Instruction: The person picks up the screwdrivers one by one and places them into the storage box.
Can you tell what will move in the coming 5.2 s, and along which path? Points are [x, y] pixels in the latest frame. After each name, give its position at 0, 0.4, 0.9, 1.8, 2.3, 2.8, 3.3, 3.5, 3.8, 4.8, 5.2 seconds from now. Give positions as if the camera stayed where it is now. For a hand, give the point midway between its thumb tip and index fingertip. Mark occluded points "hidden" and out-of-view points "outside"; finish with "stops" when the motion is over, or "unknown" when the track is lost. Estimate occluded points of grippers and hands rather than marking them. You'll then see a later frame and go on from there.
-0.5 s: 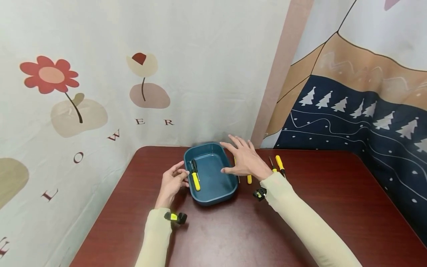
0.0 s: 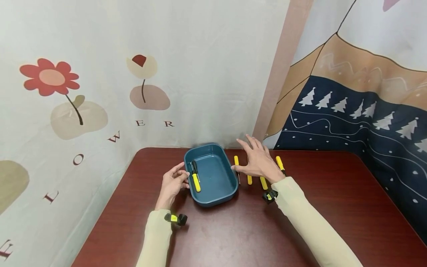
right hand: [229, 153] [240, 153] [254, 153] [271, 152] [277, 156] [276, 160] [276, 162] [276, 162] [276, 162] [277, 156] [276, 153]

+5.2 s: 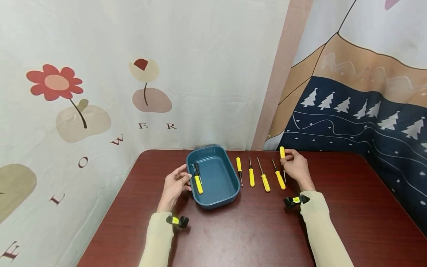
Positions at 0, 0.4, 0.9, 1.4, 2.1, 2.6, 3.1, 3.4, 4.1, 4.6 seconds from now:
yellow-handled screwdriver: [284, 163] [281, 161] [277, 159] [273, 159] [262, 161] [254, 163] [245, 166] [239, 166] [228, 164] [224, 163]
right hand: [279, 155] [277, 153] [273, 151] [268, 150] [257, 152] [248, 155] [238, 158] [232, 157] [220, 156] [215, 155]

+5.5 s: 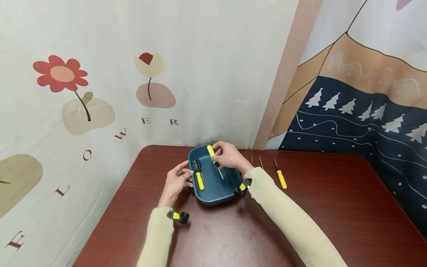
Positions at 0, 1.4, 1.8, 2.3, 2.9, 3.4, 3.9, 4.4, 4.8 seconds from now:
yellow-handled screwdriver: [216, 161] [208, 166] [208, 167] [205, 168] stops
right hand: [205, 153] [198, 159] [198, 161] [196, 166] [196, 166] [196, 167] [195, 166] stops

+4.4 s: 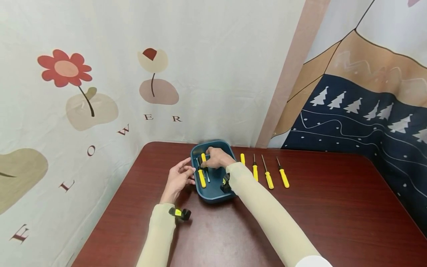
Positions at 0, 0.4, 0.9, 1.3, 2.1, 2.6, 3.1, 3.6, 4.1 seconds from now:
right hand: [198, 160] [198, 160] [194, 162] [192, 161] [202, 162] [213, 163] [231, 160] unknown

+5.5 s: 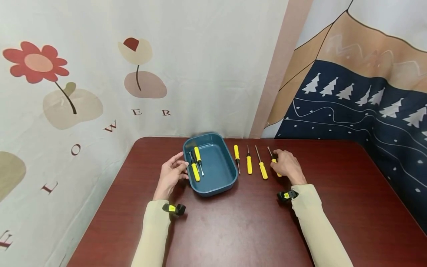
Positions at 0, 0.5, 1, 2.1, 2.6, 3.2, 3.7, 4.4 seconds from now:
yellow-handled screwdriver: [274, 162] [276, 162] [277, 162] [271, 155] [264, 154] [258, 153] [250, 154] [238, 155]
right hand: [268, 157] [269, 159] [268, 158] [262, 152] [256, 151] [248, 151] [239, 152] [228, 152]

